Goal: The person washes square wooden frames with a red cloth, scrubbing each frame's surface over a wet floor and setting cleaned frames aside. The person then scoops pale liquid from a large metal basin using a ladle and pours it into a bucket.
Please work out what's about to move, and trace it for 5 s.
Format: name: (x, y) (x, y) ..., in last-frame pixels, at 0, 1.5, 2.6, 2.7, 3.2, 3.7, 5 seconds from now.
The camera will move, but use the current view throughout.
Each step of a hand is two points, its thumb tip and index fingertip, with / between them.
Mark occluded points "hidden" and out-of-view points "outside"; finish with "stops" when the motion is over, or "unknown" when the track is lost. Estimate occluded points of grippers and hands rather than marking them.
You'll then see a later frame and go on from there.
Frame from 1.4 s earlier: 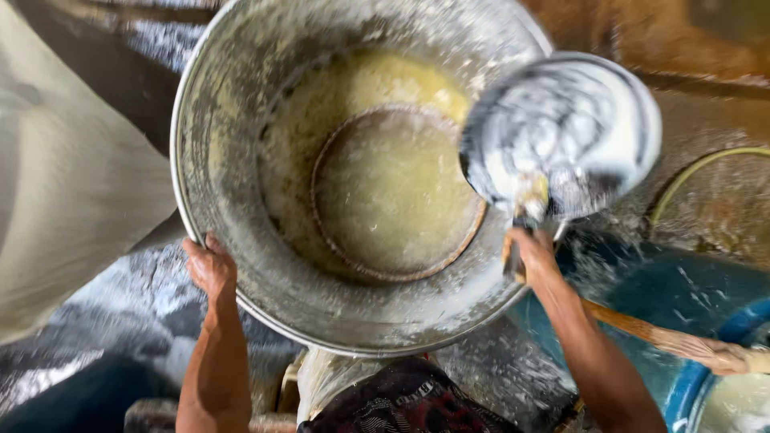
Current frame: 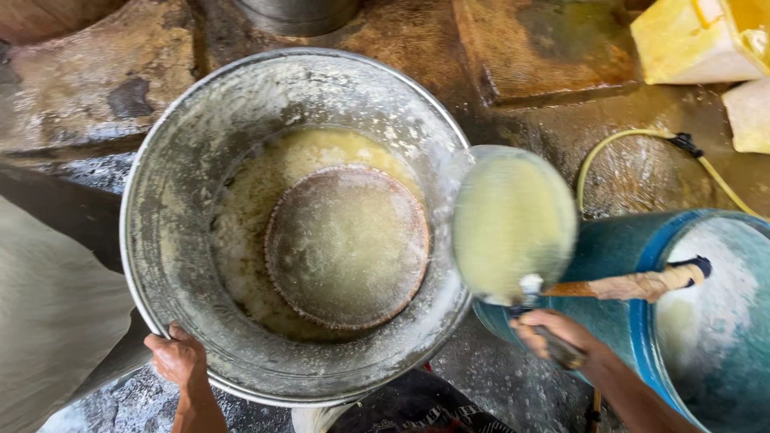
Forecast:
metal ladle with dark handle: (515, 231) (340, 259) (483, 170) (433, 175) (369, 229) (340, 254) (395, 213)
left hand: (175, 321)/(164, 336) (173, 344)/(162, 359) (173, 333)/(163, 347) (173, 336)/(163, 349) (174, 351)/(165, 368) (177, 337)/(165, 352) (174, 352)/(168, 369)
right hand: (526, 318)/(516, 326) (346, 307)/(349, 313) (465, 251)/(467, 259) (442, 240)/(445, 245) (379, 264)/(388, 264) (363, 312)/(366, 318) (411, 245)/(423, 241)

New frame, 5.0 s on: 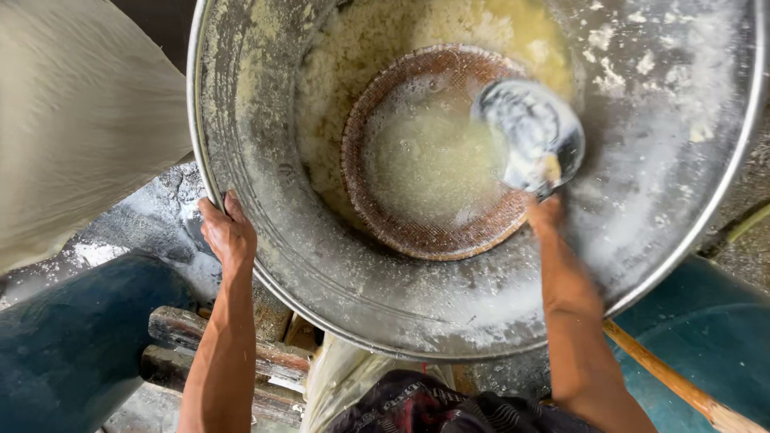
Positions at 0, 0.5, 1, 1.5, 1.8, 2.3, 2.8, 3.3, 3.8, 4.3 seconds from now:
metal ladle with dark handle: (531, 140) (426, 178) (746, 312) (730, 211) (574, 129) (494, 154) (443, 174) outside outside (566, 97)
round woven strainer basket: (443, 153) (443, 153) (443, 153) (443, 153) (448, 157) (446, 162) (450, 162) (475, 141) (509, 99) (448, 80)
left hand: (229, 193)/(220, 206) (232, 186)/(221, 196) (243, 167)/(231, 173) (320, 160)/(294, 142) (357, 179)/(333, 173) (369, 191)/(351, 189) (377, 193)/(374, 191) (424, 179)/(406, 174) (448, 136)/(433, 131) (392, 159)/(389, 150)
right hand: (523, 190)/(541, 191) (408, 238)/(408, 246) (638, 386)/(621, 382) (586, 285)/(579, 286) (557, 204)/(566, 210) (485, 200)/(494, 207) (425, 241)/(419, 247) (685, 392)/(653, 377) (742, 401)/(709, 382) (561, 179)/(581, 176)

